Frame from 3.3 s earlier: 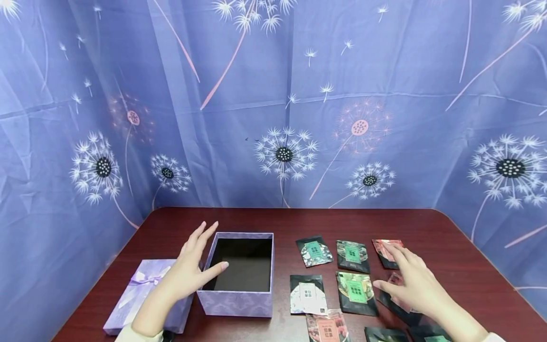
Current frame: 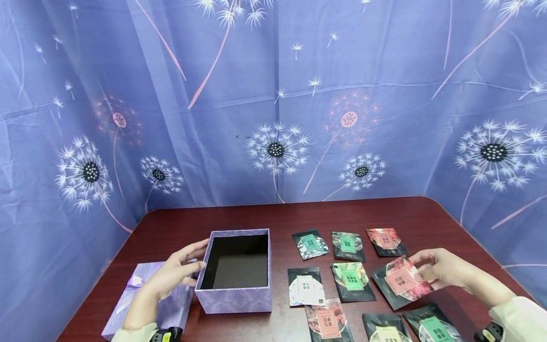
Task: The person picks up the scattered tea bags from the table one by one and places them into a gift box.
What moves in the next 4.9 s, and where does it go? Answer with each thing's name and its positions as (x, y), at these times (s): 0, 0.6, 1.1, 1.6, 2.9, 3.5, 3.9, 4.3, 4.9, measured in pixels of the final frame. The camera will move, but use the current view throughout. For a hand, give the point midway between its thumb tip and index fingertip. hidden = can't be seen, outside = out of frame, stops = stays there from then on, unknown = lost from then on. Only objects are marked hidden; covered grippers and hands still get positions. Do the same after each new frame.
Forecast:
red and black tea bag: (402, 282) (399, 272) (386, 254) (367, 239) (287, 232) (250, 247) (243, 255) (239, 265) (234, 274)
right hand: (417, 271) (416, 264) (401, 245) (379, 226) (297, 213) (258, 228) (249, 237) (244, 246) (239, 261)

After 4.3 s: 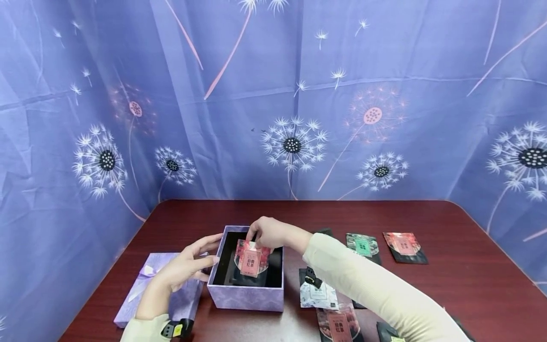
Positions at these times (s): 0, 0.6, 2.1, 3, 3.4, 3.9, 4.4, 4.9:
red and black tea bag: (250, 263) (245, 272) (246, 277) stops
right hand: (257, 244) (251, 259) (249, 249) (310, 212) (338, 210) (356, 218) (368, 229) (372, 243)

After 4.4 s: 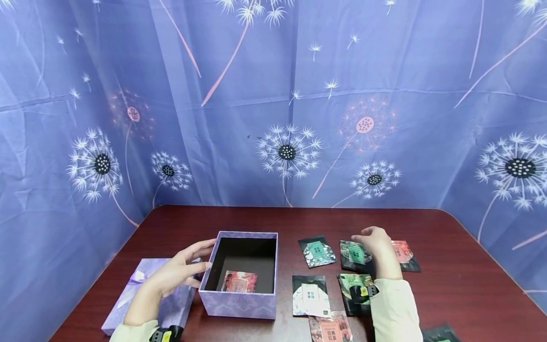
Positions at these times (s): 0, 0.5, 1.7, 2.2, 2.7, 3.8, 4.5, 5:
green and black tea bag: (356, 256) (354, 256) (354, 253) (353, 248) (352, 244) (343, 223) (318, 217) (290, 222)
right hand: (362, 236) (366, 249) (369, 256) unknown

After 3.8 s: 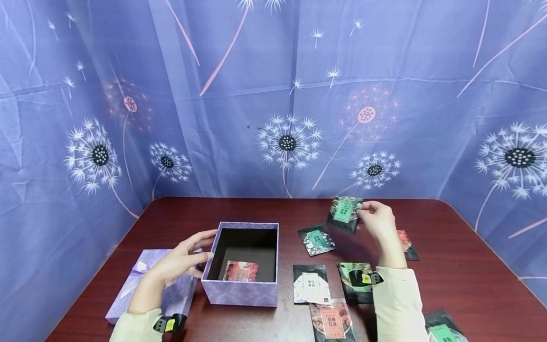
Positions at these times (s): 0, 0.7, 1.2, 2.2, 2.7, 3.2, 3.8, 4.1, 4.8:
green and black tea bag: (344, 214) (320, 209) (293, 214) (265, 231) (254, 241) (244, 250) (233, 250) (233, 251) (238, 260)
right hand: (362, 210) (339, 203) (310, 209) (280, 223) (268, 229) (254, 239) (245, 242) (244, 243) (247, 236)

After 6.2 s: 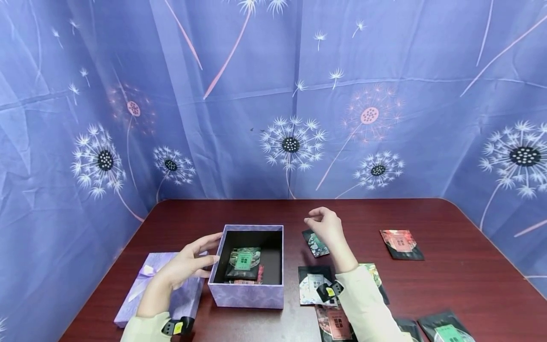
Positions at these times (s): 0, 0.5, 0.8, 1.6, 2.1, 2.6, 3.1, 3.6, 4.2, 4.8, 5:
teal tea bag with white flowers: (317, 243) (317, 243) (318, 242) (318, 242) (320, 243) (321, 243) (319, 233) (318, 222) (298, 218) (277, 225) (267, 234)
right hand: (311, 218) (319, 223) (322, 228) (330, 241) (333, 243) (337, 238) (333, 228) (331, 219) (314, 215) (290, 217) (278, 222)

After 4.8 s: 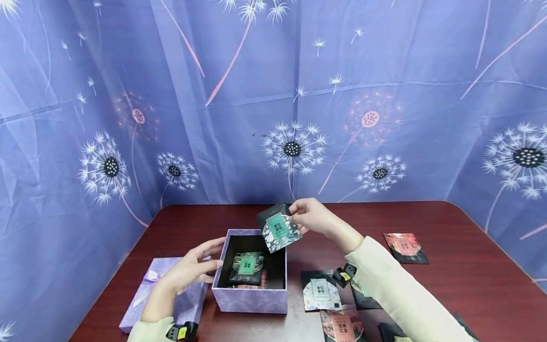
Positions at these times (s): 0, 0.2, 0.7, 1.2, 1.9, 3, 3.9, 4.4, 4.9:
teal tea bag with white flowers: (279, 228) (269, 237) (254, 268) (250, 281) stops
right hand: (292, 220) (280, 226) (258, 253) (248, 272) (246, 260) (293, 253) (316, 288) (320, 288) (321, 277)

